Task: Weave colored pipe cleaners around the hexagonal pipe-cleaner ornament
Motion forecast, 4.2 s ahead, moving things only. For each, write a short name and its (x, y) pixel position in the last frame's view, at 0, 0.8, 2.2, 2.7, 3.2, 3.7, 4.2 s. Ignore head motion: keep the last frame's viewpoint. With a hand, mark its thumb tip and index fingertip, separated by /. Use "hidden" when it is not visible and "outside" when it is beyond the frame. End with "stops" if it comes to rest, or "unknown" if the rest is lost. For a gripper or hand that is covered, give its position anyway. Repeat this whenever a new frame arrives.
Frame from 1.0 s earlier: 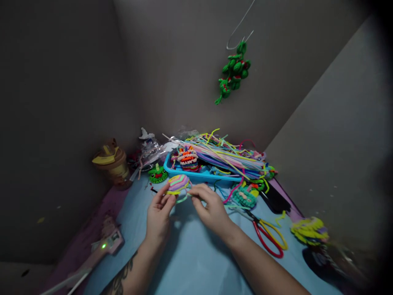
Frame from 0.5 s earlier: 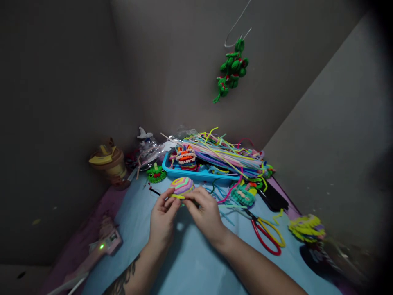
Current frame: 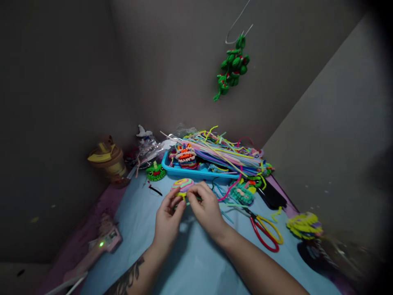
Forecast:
striped hexagonal pipe-cleaner ornament: (184, 188) (186, 207) (185, 211) stops
left hand: (186, 201)/(179, 189) (183, 202)/(186, 200) (183, 202)/(183, 202) (183, 203)/(185, 201) (184, 203)/(186, 196) (184, 209)/(186, 196) (183, 205)/(184, 196)
right hand: (191, 193)/(188, 197) (190, 196)/(186, 201) (188, 198)/(186, 203) (189, 197)/(187, 203) (191, 194)/(189, 199) (182, 207)/(185, 205) (186, 204)/(184, 201)

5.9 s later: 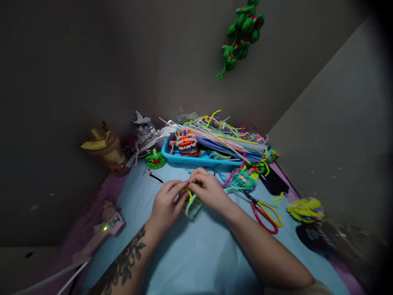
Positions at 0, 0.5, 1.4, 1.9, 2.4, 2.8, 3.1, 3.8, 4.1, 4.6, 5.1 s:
striped hexagonal pipe-cleaner ornament: (190, 198) (189, 199) (186, 204) (185, 201) (183, 189) (180, 186) (183, 188) (183, 174) stops
left hand: (185, 194)/(189, 182) (185, 192)/(187, 182) (181, 195)/(186, 189) (180, 193)/(185, 189) (177, 191)/(184, 187) (174, 191)/(180, 187) (176, 194)/(181, 191) (179, 182)/(173, 171) (179, 183)/(170, 172) (179, 183)/(173, 173) (180, 184)/(176, 169)

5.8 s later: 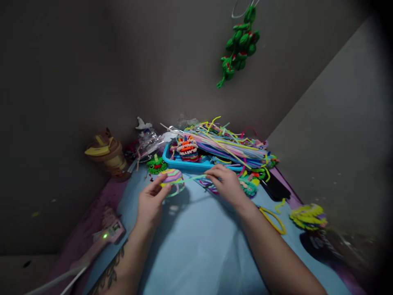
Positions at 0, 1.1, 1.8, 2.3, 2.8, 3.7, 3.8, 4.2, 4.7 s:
striped hexagonal pipe-cleaner ornament: (173, 179) (178, 181) (198, 187) (197, 189) (214, 189) (200, 189) (198, 190) (198, 191) (202, 194)
mint green pipe cleaner: (208, 178) (201, 185) (217, 190) (215, 194) (185, 192) (181, 197) (190, 195) (186, 244) (198, 273)
left hand: (172, 185)/(166, 175) (178, 190)/(174, 180) (189, 200)/(189, 193) (194, 205)/(195, 204) unknown
right hand: (208, 175)/(202, 176) (187, 190)/(191, 189) (201, 196)/(201, 197) (202, 198)/(204, 199) (225, 186)/(226, 188) (206, 197)/(209, 195) (204, 198)/(206, 197) (205, 201)/(205, 199) (213, 200)/(210, 198)

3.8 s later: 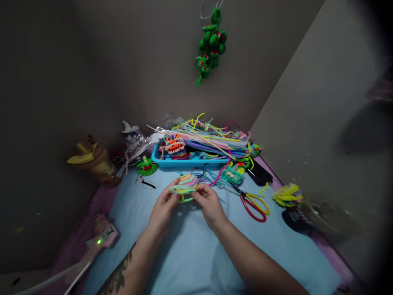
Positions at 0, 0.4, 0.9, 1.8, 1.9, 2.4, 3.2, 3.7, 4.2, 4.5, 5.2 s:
striped hexagonal pipe-cleaner ornament: (187, 185) (186, 186) (190, 188) (187, 194) (184, 194) stops
mint green pipe cleaner: (178, 190) (175, 232) (184, 246) (212, 194) (206, 208) (208, 206) (218, 194) (219, 196) stops
left hand: (183, 192)/(179, 180) (185, 196)/(180, 182) (195, 199)/(185, 182) (191, 203)/(179, 187) stops
right hand: (192, 192)/(195, 191) (193, 194)/(194, 192) (200, 192)/(198, 191) (193, 194)/(190, 193) (192, 195)/(189, 193) (190, 206)/(186, 206) (194, 194)/(197, 200) (193, 196)/(196, 201) stops

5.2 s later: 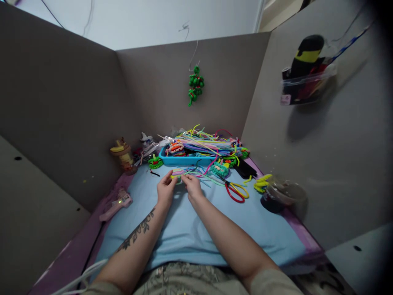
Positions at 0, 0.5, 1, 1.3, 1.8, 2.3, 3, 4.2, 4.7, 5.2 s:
mint green pipe cleaner: (201, 177) (201, 177) (203, 182) (204, 181) (201, 174) (199, 177) (185, 177) (187, 166) (177, 180) (181, 178)
left hand: (178, 178)/(173, 170) (176, 176)/(172, 171) (173, 176)/(170, 170) (174, 176)/(169, 167) (177, 176)/(172, 169) (175, 176)/(172, 171) (166, 173)/(163, 170) (169, 175)/(167, 171) (170, 175)/(169, 171) (176, 178)/(174, 172)
right hand: (181, 175)/(183, 181) (185, 171)/(188, 177) (186, 173)/(187, 174) (188, 171)/(189, 174) (185, 173)/(187, 175) (182, 175)/(184, 176) (181, 177)/(185, 182) (192, 169)/(193, 170) (183, 176)/(185, 177) (178, 179)/(178, 181)

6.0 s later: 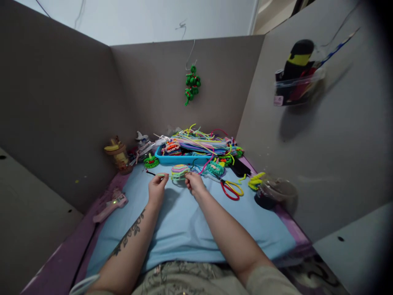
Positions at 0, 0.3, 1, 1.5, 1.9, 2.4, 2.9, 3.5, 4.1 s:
striped hexagonal pipe-cleaner ornament: (179, 174) (182, 173) (176, 179) stops
mint green pipe cleaner: (169, 176) (171, 178) (184, 194) (184, 200) (184, 199) (196, 199) (188, 165) (179, 160) (162, 166)
right hand: (185, 175)/(186, 177) (190, 169)/(191, 173) (180, 176)/(179, 179) (177, 180)/(174, 177) (177, 178)/(175, 174) (177, 178)/(176, 178) (180, 176)/(177, 174) (180, 175)/(179, 174) (178, 180)/(178, 182)

